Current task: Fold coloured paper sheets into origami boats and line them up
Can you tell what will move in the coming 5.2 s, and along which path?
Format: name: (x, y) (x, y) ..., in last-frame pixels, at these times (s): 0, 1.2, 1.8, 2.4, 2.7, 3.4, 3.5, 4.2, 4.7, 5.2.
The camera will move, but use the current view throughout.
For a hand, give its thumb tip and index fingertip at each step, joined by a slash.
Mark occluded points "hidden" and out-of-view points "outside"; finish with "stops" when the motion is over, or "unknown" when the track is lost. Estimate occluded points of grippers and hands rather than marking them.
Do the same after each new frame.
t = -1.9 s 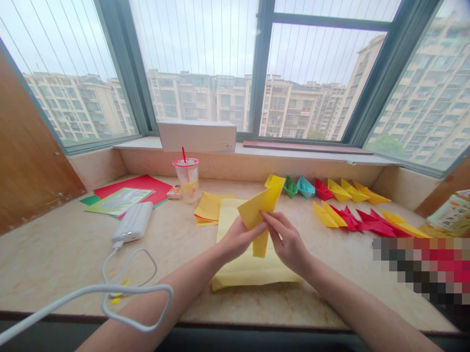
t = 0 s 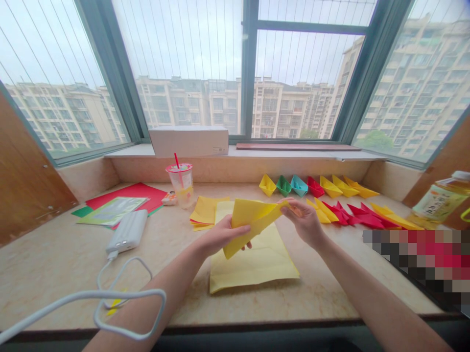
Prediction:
yellow paper being folded into a boat: (250, 221) (251, 222) (259, 196) (259, 191) (259, 192) (259, 195) (260, 197) (259, 203) (264, 205) (266, 204)
left hand: (253, 229)/(256, 228) (249, 223)/(252, 227) (233, 203)/(240, 205) (234, 203)/(230, 197) (235, 203)/(235, 203) (228, 199)/(238, 203) (237, 207)/(245, 206) (246, 222)/(249, 220) (242, 216)/(257, 225) (248, 220)/(251, 231)
right hand: (282, 210)/(279, 208) (282, 217)/(273, 218) (290, 200)/(284, 198) (291, 200)/(284, 199) (292, 200)/(285, 198) (293, 199)/(287, 198) (294, 198)/(289, 198) (295, 200)/(289, 198) (298, 197)/(293, 196) (297, 196)/(300, 193)

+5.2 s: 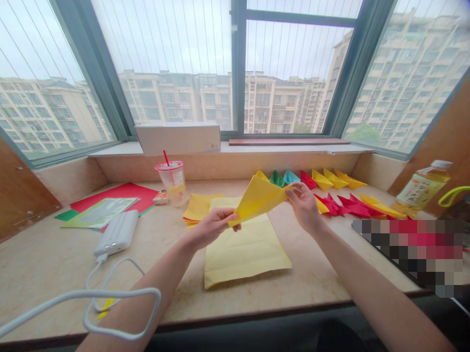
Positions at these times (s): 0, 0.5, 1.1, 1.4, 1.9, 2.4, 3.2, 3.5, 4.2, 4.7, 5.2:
yellow paper being folded into a boat: (258, 198) (253, 193) (253, 190) (250, 189) (249, 188) (253, 189) (251, 190) (253, 190) (246, 195) (248, 196) (250, 204)
left hand: (241, 215)/(244, 226) (235, 204)/(233, 198) (228, 199)/(234, 201) (230, 198)/(224, 193) (225, 197)/(222, 190) (228, 199)/(230, 194) (232, 208)/(235, 190) (231, 208)/(236, 196) (249, 219)/(262, 215) (245, 210)/(251, 205) (244, 212)/(236, 197)
right hand: (288, 190)/(291, 187) (285, 190)/(289, 190) (284, 190)/(283, 190) (282, 191)/(279, 188) (272, 199)/(268, 191) (278, 196)/(274, 193) (277, 197)/(277, 187) (278, 197)/(278, 187) (253, 229)/(245, 214) (264, 208)/(264, 192) (266, 206)/(260, 201)

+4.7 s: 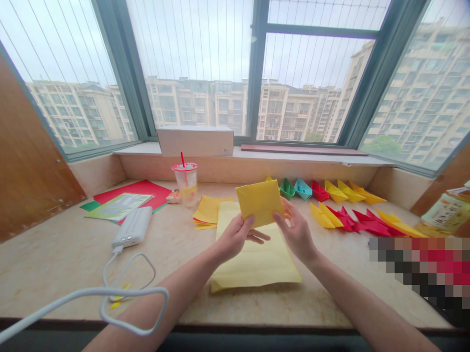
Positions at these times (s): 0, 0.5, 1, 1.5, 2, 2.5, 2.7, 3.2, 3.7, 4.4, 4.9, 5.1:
yellow paper being folded into a boat: (260, 202) (261, 210) (258, 208) (262, 210) (267, 217) (264, 231) (266, 233) (262, 222) (265, 221) (269, 224) (270, 236) (269, 236)
left hand: (257, 217)/(262, 212) (255, 218)/(247, 202) (251, 213)/(240, 199) (255, 220)/(246, 197) (254, 220)/(258, 222) (256, 223)/(259, 205) (259, 227)/(264, 210) (255, 217)/(258, 206) (257, 221)/(258, 202) (264, 232)/(265, 238) (266, 243)/(266, 250) (270, 243)/(268, 252)
right hand: (275, 216)/(276, 199) (277, 214)/(271, 208) (272, 222)/(274, 200) (277, 219)/(273, 209) (283, 216)/(278, 213) (277, 215)/(279, 207) (277, 216)/(278, 207) (272, 224)/(278, 195) (269, 229)/(262, 220) (270, 224)/(274, 222) (276, 226)/(274, 236) (275, 223)/(273, 232)

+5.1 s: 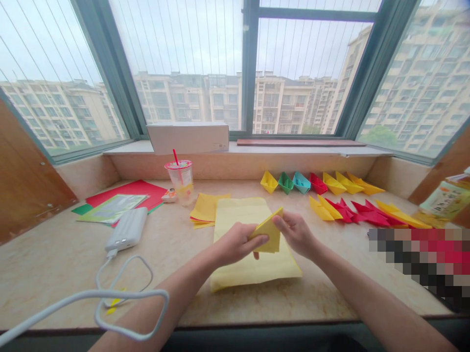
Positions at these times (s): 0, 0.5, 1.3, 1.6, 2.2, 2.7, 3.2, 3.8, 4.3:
yellow paper being folded into a boat: (267, 233) (261, 222) (260, 210) (265, 213) (265, 217) (267, 218) (264, 220) (262, 236) (265, 236)
left hand: (268, 239)/(267, 249) (262, 232)/(261, 211) (255, 220)/(260, 223) (260, 225)/(266, 217) (262, 232)/(268, 210) (260, 222)/(262, 211) (263, 230)/(262, 210) (263, 229)/(261, 216) (263, 230)/(257, 221)
right hand: (273, 219)/(271, 228) (274, 210)/(270, 205) (275, 207)/(269, 200) (277, 205)/(273, 191) (275, 209)/(263, 207) (273, 215)/(267, 206) (266, 226)/(261, 212) (262, 225)/(261, 243) (264, 220)/(265, 230)

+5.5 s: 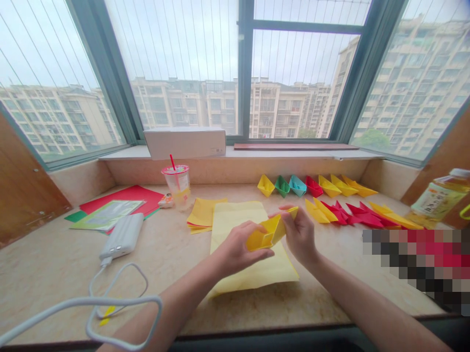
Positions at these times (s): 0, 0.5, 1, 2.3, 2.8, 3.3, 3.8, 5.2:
yellow paper being folded into a boat: (270, 231) (265, 227) (275, 219) (241, 208) (250, 195) (243, 191) (238, 188) (248, 183)
pale yellow creased paper sheet: (252, 268) (252, 268) (252, 268) (252, 268) (252, 268) (252, 268) (252, 268) (253, 242)
left hand: (274, 254)/(269, 236) (264, 235)/(259, 233) (270, 244)/(268, 256) (255, 236)/(254, 211) (222, 235)/(217, 222) (219, 241)/(221, 236) (221, 242)/(224, 236) (226, 239)/(229, 232)
right hand: (284, 212)/(282, 211) (267, 221)/(265, 223) (288, 205)/(271, 215) (245, 225)/(249, 204) (257, 200)/(252, 201) unknown

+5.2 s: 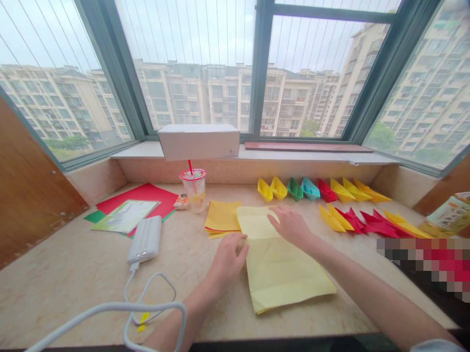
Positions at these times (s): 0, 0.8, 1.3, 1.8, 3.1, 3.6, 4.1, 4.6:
pale yellow creased paper sheet: (278, 254) (293, 270) (313, 222) (292, 231) (287, 242) (286, 237) (287, 231) (288, 209)
bright yellow flat paper sheet: hidden (263, 232) (275, 284) (285, 309) stops
left hand: (247, 246)/(248, 238) (262, 247)/(255, 236) (245, 219)/(240, 214) (257, 217)/(256, 211) (257, 227)/(258, 220) (256, 220)/(252, 211) (263, 234)/(255, 206) (254, 224)/(247, 203)
right hand: (270, 216)/(269, 209) (311, 241)/(313, 222) (326, 205)/(324, 202) (306, 211)/(303, 207) (303, 224)/(293, 211) (314, 213)/(301, 205) (307, 220)/(303, 205) (312, 219)/(314, 205)

